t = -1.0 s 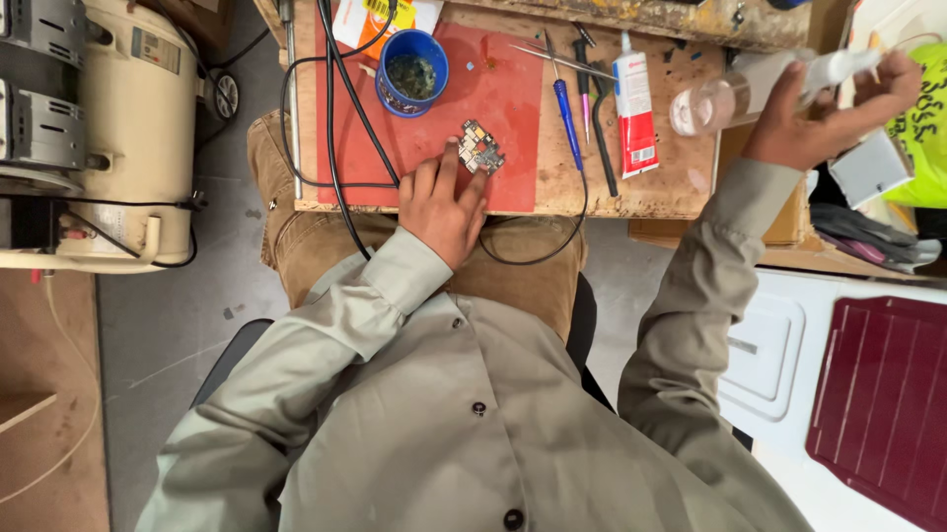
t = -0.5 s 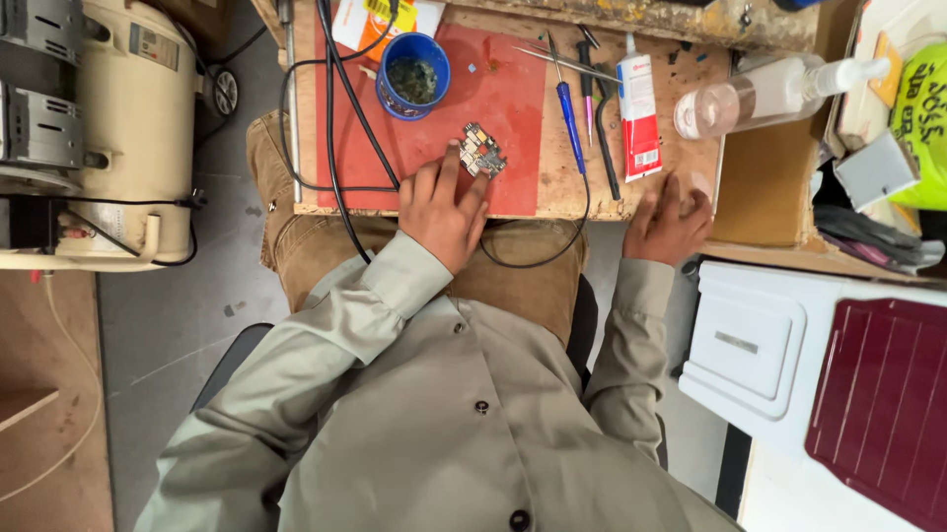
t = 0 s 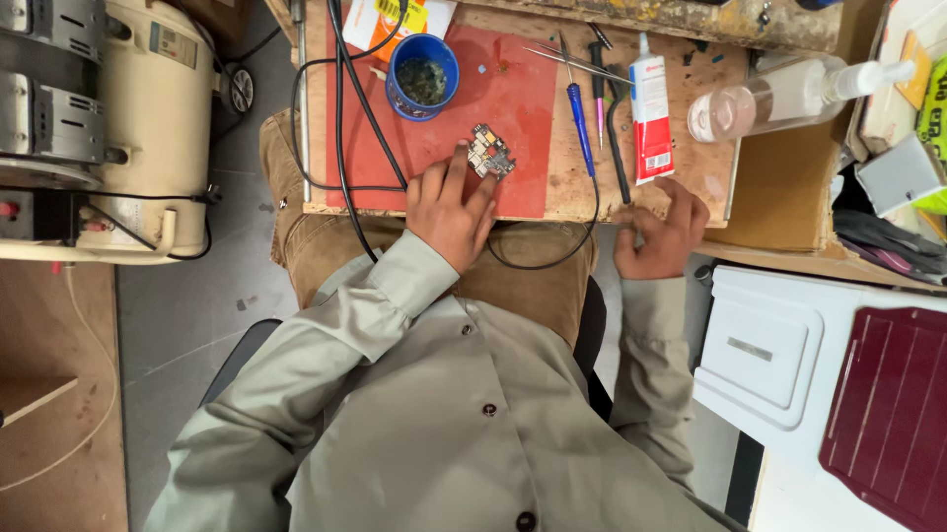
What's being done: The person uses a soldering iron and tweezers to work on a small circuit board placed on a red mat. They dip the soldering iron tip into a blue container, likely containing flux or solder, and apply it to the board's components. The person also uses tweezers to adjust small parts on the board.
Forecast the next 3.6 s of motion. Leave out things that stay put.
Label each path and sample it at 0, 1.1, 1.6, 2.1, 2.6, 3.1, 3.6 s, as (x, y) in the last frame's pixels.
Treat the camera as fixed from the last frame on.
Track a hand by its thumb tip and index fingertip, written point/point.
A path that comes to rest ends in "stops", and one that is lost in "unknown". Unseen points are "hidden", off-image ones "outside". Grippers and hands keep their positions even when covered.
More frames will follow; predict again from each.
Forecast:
blue soldering iron: (577, 114) (633, 136) (581, 155) (580, 151) (578, 150) (556, 132) (552, 130)
right hand: (634, 226)/(627, 210) (637, 146)/(634, 123) (564, 150)/(571, 132) (558, 148)/(554, 140) (552, 146)/(551, 138) (529, 136)/(525, 128) (526, 133)/(521, 126)

